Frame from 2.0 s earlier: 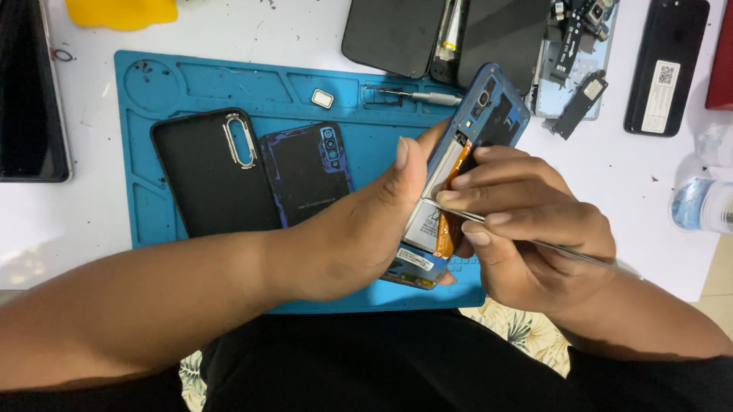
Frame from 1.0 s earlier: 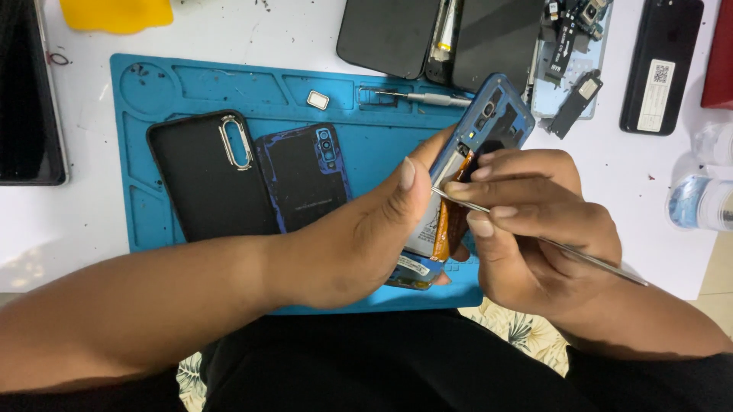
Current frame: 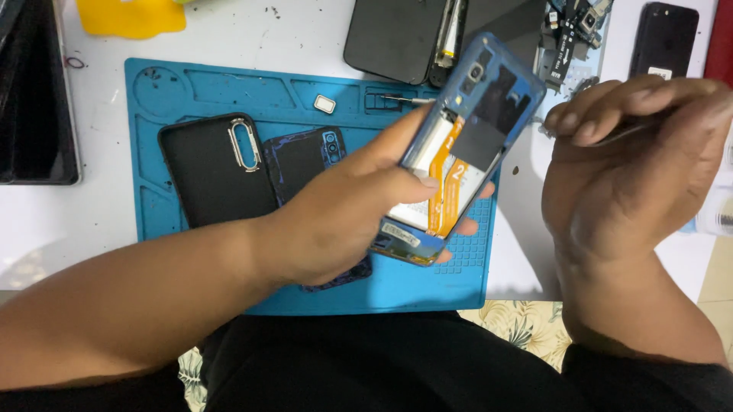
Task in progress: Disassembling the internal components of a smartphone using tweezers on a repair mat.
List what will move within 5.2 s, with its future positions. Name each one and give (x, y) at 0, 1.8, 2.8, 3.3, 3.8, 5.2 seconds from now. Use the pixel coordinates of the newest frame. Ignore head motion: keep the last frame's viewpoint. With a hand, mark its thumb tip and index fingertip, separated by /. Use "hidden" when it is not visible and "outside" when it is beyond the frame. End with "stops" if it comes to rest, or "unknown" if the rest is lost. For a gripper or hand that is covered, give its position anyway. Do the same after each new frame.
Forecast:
opened blue smartphone with orange ribbon cables: (460, 153) (427, 91) (480, 103) (471, 178) (459, 217) (448, 221)
metal tweezers: (624, 130) (597, 112) (598, 104) (599, 111) (598, 155) (588, 197)
left hand: (429, 189)/(476, 121) (326, 97)/(398, 34) (443, 199)/(439, 140) (456, 207)/(480, 193) (426, 161)/(457, 164) (412, 171)/(437, 182)
right hand: (720, 111)/(642, 111) (507, 160)/(556, 161) (534, 139)/(566, 139) (510, 165)/(556, 161) (493, 212)/(541, 199) (485, 225)/(534, 222)

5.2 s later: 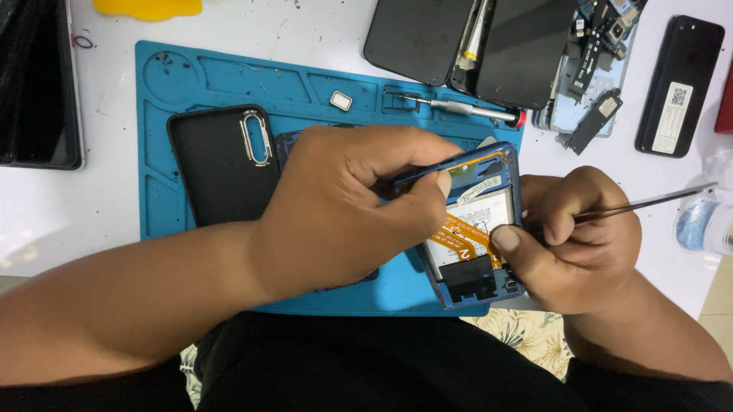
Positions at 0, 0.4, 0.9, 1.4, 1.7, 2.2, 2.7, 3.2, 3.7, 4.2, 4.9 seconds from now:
opened blue smartphone with orange ribbon cables: (470, 227) (469, 227) (465, 226) (460, 225) (458, 225) (466, 223) (455, 228) (460, 226) (462, 223) (458, 223) (493, 211)
metal tweezers: (619, 211) (614, 213) (601, 184) (598, 193) (591, 198) (595, 192) (576, 207) (583, 193) (584, 189) (576, 200) (631, 177)
left hand: (440, 174)/(464, 187) (448, 174)/(460, 181) (432, 175)/(478, 120) (436, 173)/(478, 136) (438, 172)/(477, 137) (436, 175)/(481, 120) (439, 177)/(479, 141) (444, 165)/(480, 132) (426, 179)/(479, 126) (432, 180)/(478, 138) (437, 177)/(492, 108)
right hand: (506, 233)/(557, 233) (502, 231)/(554, 233) (500, 221)/(545, 220) (496, 225)/(538, 224) (494, 226)/(535, 227) (500, 223)/(544, 221) (489, 231)/(525, 233) (495, 225)/(531, 226) (496, 218)/(533, 221) (490, 222)/(528, 225) (530, 210)/(575, 206)

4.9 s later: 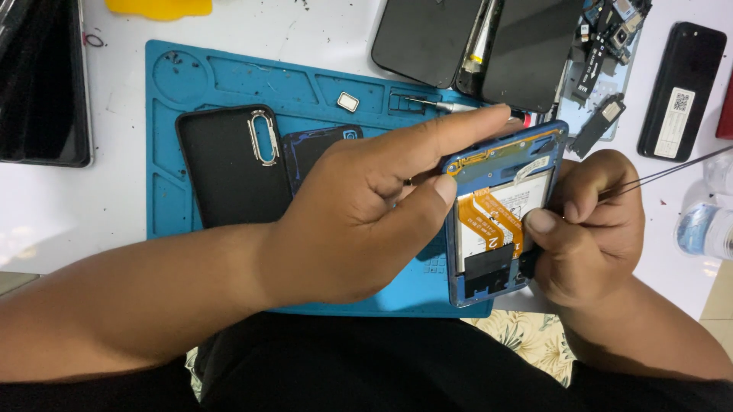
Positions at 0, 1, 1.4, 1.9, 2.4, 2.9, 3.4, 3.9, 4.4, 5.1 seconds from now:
opened blue smartphone with orange ribbon cables: (499, 214) (495, 211) (502, 212) (465, 227) (458, 242) (510, 162) (533, 169) (523, 183) (506, 192) (521, 181)
metal tweezers: (636, 182) (629, 176) (635, 180) (576, 192) (556, 206) (666, 105) (692, 109) (693, 140) (678, 154) (685, 125)
left hand: (446, 180)/(501, 113) (444, 174)/(500, 114) (437, 183)/(505, 101) (468, 171)/(487, 119) (470, 180)/(487, 173) (424, 117)/(456, 72) (429, 148)/(471, 118) (441, 164)/(453, 172) (454, 177)/(419, 180) (439, 152)/(474, 129)
right hand: (535, 214)/(580, 210) (530, 212)/(571, 206) (535, 211)/(576, 207) (496, 226)/(532, 224) (483, 243)/(519, 234) (545, 165)/(620, 142) (568, 157)/(658, 128) (551, 175)/(661, 151) (528, 188)/(639, 164) (552, 167)/(646, 146)

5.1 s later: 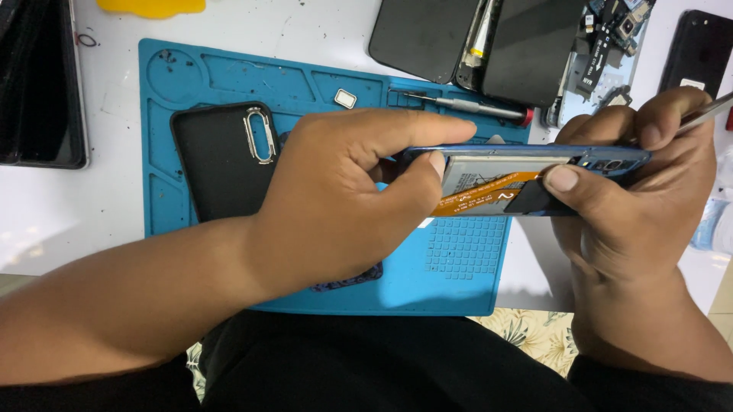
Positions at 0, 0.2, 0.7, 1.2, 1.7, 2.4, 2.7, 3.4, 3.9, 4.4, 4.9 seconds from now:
opened blue smartphone with orange ribbon cables: (520, 179) (520, 180) (508, 192) (524, 185) (513, 189) (510, 188) (507, 188) (516, 183) (493, 200) (481, 207) (499, 188)
metal tweezers: (692, 119) (694, 120) (682, 148) (703, 143) (692, 150) (686, 142) (682, 138) (684, 127) (660, 125) (634, 125) (660, 107)
left hand: (434, 151)/(471, 126) (437, 157)/(472, 134) (455, 175)/(449, 189) (442, 167)/(481, 144) (447, 169)/(474, 171) (436, 170)/(470, 159) (447, 167)/(476, 157) (428, 151)/(476, 139) (467, 183)/(446, 193) (448, 187)/(456, 194) (432, 117)/(453, 75)
right hand: (553, 164)/(651, 141) (553, 168)/(653, 144) (531, 185)/(641, 161) (553, 179)/(665, 156) (539, 179)/(652, 160) (533, 175)/(647, 156) (536, 176)/(644, 153) (545, 168)/(644, 144) (510, 189)/(604, 160) (500, 198)/(585, 161) (532, 175)/(605, 148)

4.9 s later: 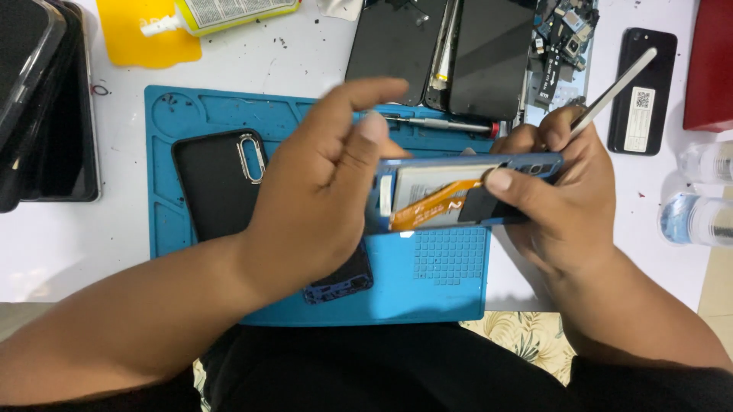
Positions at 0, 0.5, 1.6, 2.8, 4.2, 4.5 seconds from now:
opened blue smartphone with orange ribbon cables: (460, 192) (467, 181) (478, 183) (487, 188) (481, 185) (478, 182)
metal tweezers: (589, 114) (617, 109) (615, 114) (630, 140) (629, 144) (623, 141)
left hand: (387, 135)/(410, 101) (378, 141)/(405, 88) (395, 169)/(430, 122) (393, 166)/(441, 139) (383, 176)/(430, 113) (390, 163)/(418, 113)
right hand: (492, 180)/(552, 152) (513, 168)/(575, 145) (518, 168)/(577, 146) (531, 176)/(600, 158) (521, 176)/(597, 162) (522, 172)/(594, 155)

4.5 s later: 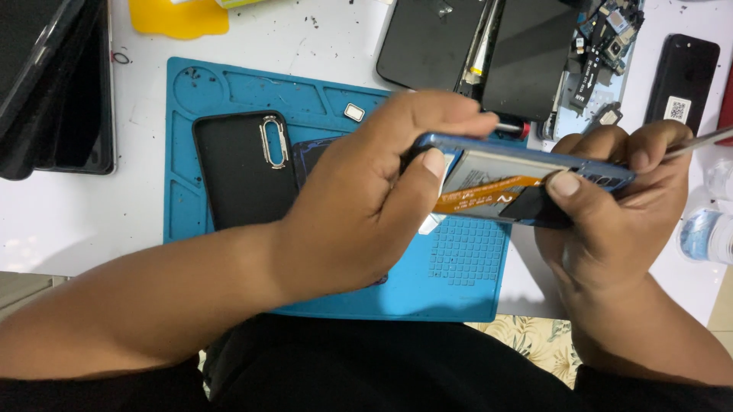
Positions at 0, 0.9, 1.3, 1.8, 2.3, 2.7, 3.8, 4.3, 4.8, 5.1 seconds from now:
opened blue smartphone with orange ribbon cables: (520, 183) (502, 179) (496, 183) (503, 169) (504, 175) (490, 191) hidden hidden (387, 149) (369, 192)
metal tweezers: (678, 151) (637, 95) (632, 102) (658, 101) (649, 106) (632, 112) (362, 203) (341, 197) (496, 191) (608, 186)
black and blue phone back cover: (312, 160) (312, 160) (312, 160) (312, 160) (312, 160) (312, 160) (312, 160) (302, 245) (456, 204) (531, 194)
left hand: (436, 157)/(468, 106) (368, 146)/(393, 139) (402, 147)/(394, 153) (404, 134)/(404, 126) (340, 31)/(351, 93) (450, 156)/(444, 156) unknown
right hand: (562, 175)/(642, 164) (537, 157)/(601, 135) (524, 160)/(593, 139) (544, 156)/(615, 138) (552, 158)/(610, 142) (537, 172)/(593, 157) (353, 251)/(379, 205) (314, 250)/(366, 172) (499, 171)/(497, 182) (569, 176)/(566, 185)

